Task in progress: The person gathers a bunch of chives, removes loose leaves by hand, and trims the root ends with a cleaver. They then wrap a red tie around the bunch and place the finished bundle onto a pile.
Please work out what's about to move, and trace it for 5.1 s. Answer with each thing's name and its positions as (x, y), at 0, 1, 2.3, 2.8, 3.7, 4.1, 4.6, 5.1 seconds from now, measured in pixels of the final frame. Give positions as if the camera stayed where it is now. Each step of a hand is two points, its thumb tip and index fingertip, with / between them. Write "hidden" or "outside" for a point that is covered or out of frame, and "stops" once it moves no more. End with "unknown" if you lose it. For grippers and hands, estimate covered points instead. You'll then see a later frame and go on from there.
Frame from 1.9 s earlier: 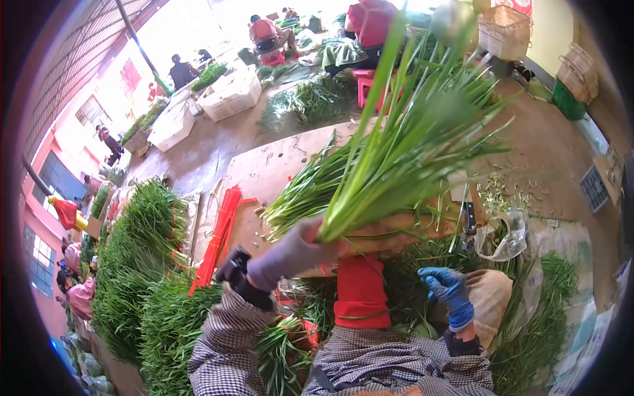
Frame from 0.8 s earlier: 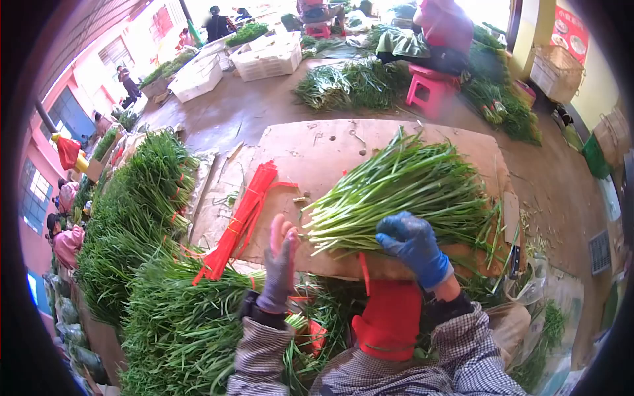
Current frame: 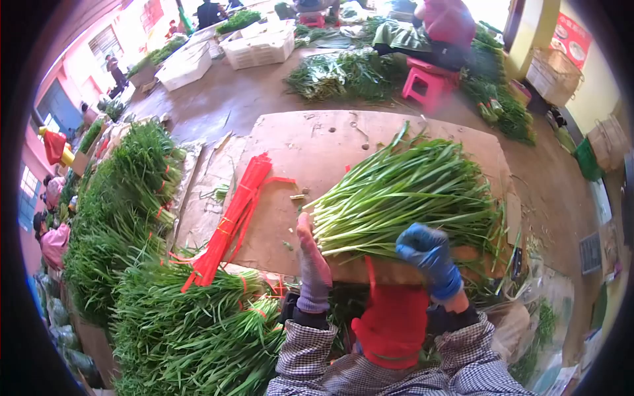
single chive stalk: hidden hidden (520, 264) (538, 282) hidden hidden hidden hidden
left hand: (296, 232)/(304, 213) (526, 314)/(540, 285) (503, 296)/(502, 271) (496, 305)/(500, 281) (329, 245)/(326, 234) (368, 266)/(361, 228) (357, 223)/(331, 183) (348, 270)/(345, 250)
right hand: (399, 247)/(401, 246) (532, 351)/(533, 346) (526, 320)/(531, 309) (525, 302)/(531, 289) (484, 311)/(487, 295) (448, 318)/(446, 306) (440, 255)/(442, 238) (440, 250)/(440, 237)

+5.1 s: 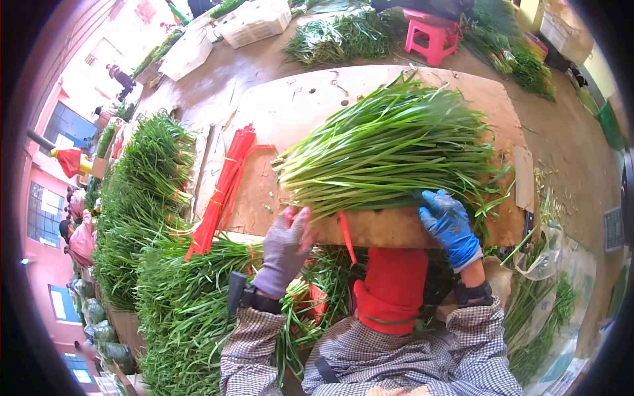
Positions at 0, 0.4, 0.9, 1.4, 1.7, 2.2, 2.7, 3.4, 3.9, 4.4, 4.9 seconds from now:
left hand: (315, 231)/(308, 210) (297, 220)/(298, 205) (304, 231)/(285, 200) (309, 225)/(304, 212) (298, 219)/(293, 212) (309, 208)/(306, 202) (304, 207)/(303, 202) (402, 203)/(407, 188) (458, 154)/(451, 141) (455, 147)/(454, 137) (460, 148)/(457, 141)
right hand: (423, 210)/(423, 194) (421, 214)/(421, 200) (417, 216)/(416, 204) (418, 219)/(417, 207) (421, 221)/(420, 210) (423, 227)/(421, 217) (456, 243)/(454, 231) (523, 334)/(524, 328) (517, 340)/(518, 335) (513, 340)/(514, 334) (511, 342)/(513, 336)

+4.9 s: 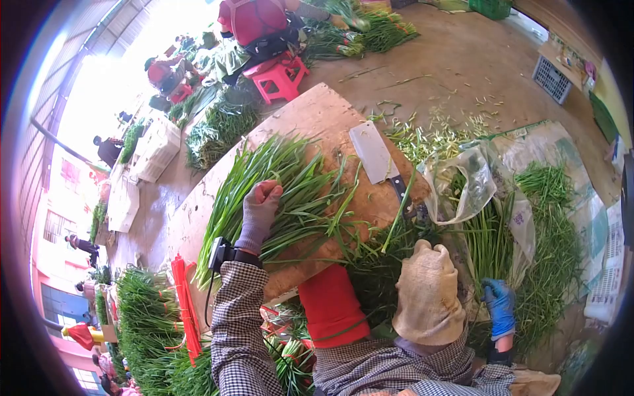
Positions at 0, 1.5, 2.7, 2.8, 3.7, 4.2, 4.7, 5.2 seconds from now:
small bunch of chives: (488, 246) (484, 250) (478, 265) (480, 261) (491, 248) (585, 228) (474, 233) (439, 251)
left hand: (278, 189)/(276, 184) (496, 316)/(491, 305) (489, 284)/(485, 289) (489, 285)/(485, 287) (486, 260)/(495, 261) (500, 263)/(497, 267) (524, 326)/(571, 269) (513, 319)/(520, 296)
right hand: (488, 289)/(487, 282) (495, 293)/(500, 287) (491, 305)/(492, 304) (484, 310)/(485, 310) (502, 310)/(508, 280) (578, 307)/(587, 290) (541, 321)/(548, 297) (584, 271)/(607, 243)

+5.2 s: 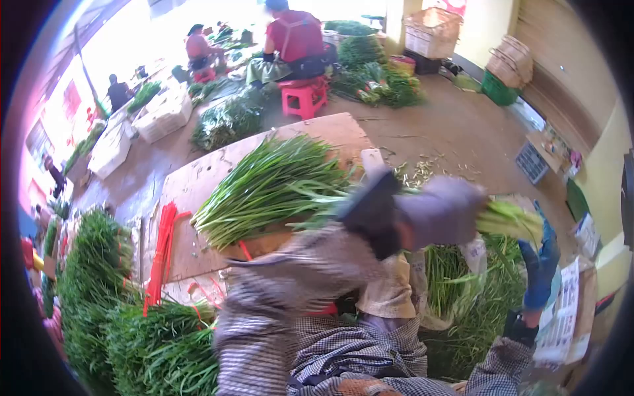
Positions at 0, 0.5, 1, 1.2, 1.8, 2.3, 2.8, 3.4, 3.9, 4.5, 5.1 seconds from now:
small bunch of chives: (421, 210) (332, 213) (340, 203) (342, 198) (347, 208) (340, 214) (340, 215) (339, 210) stops
cleaver with black handle: (373, 161) (373, 161) (379, 170) (390, 172) (399, 177) (407, 176) (379, 201) (398, 200) (393, 202) (388, 214) (381, 209)
left hand: (469, 223)/(471, 212) (352, 214)/(349, 189) (363, 210)/(351, 181) (362, 198)/(348, 183) (365, 213)/(349, 173) (354, 220)/(351, 190) (358, 218)/(350, 189) (348, 212)/(344, 206) (355, 207)/(352, 199) (362, 207)/(352, 184) (360, 208)/(353, 186)
right hand: (521, 243)/(534, 220) (405, 215)/(412, 198) (404, 197)/(407, 191) (410, 199)/(413, 194) (415, 205)/(418, 189) (423, 210)/(425, 201) (403, 234)/(402, 221) (415, 235)/(418, 221) (417, 236)/(419, 218) (406, 235)/(405, 219) (406, 236)/(411, 234)

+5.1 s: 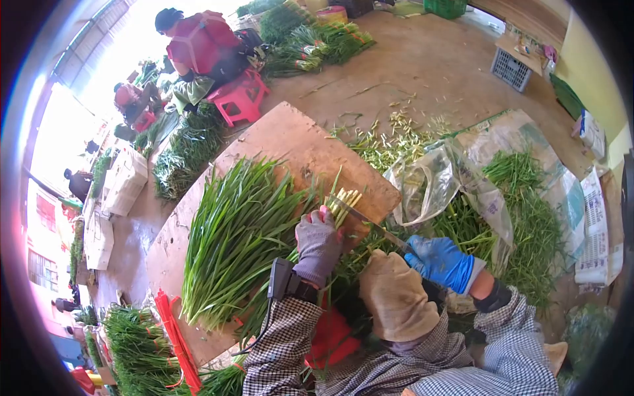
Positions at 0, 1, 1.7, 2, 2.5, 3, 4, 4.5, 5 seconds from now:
small bunch of chives: (320, 243) (309, 259) (296, 279) (292, 303) (429, 312) (530, 321) (498, 311) (498, 309) (514, 303)
cleaver with black handle: (367, 222) (344, 169) (348, 173) stops
left hand: (340, 231)/(321, 207) (336, 271)/(304, 225) (327, 282)/(305, 243) (268, 293)/(232, 271) (239, 291)/(213, 277) (243, 296)/(210, 278) (238, 246)/(237, 220) (400, 348)/(404, 313) (396, 349)/(396, 335)
right hand: (410, 256)/(415, 249) (368, 194)/(366, 169) (317, 243)/(321, 213) (309, 243)/(304, 220) (609, 244)/(605, 169) (584, 245)/(591, 228) (532, 256)/(536, 237) (521, 263)/(524, 241) (552, 248)/(557, 227)

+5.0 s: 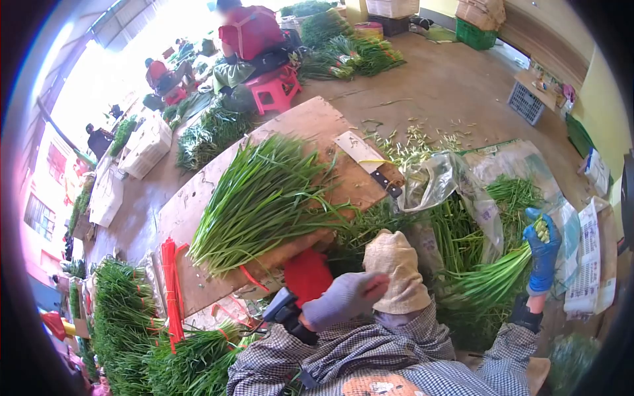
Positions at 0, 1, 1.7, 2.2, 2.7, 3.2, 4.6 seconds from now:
small bunch of chives: (495, 277) (490, 254) (448, 299) (419, 273) (410, 282) (407, 281) (395, 279)
left hand: (386, 290)/(387, 280) (421, 192)/(438, 192) (398, 292)/(402, 278) (364, 281)/(364, 268) (356, 287)/(357, 273) (345, 279)/(349, 263) (344, 273)/(355, 259)
right hand: (529, 228)/(533, 211) (554, 267)/(556, 243) (514, 289)/(507, 284) (518, 303)/(530, 287) (494, 297)/(493, 295) (465, 280)/(462, 278) (468, 280)/(462, 279)

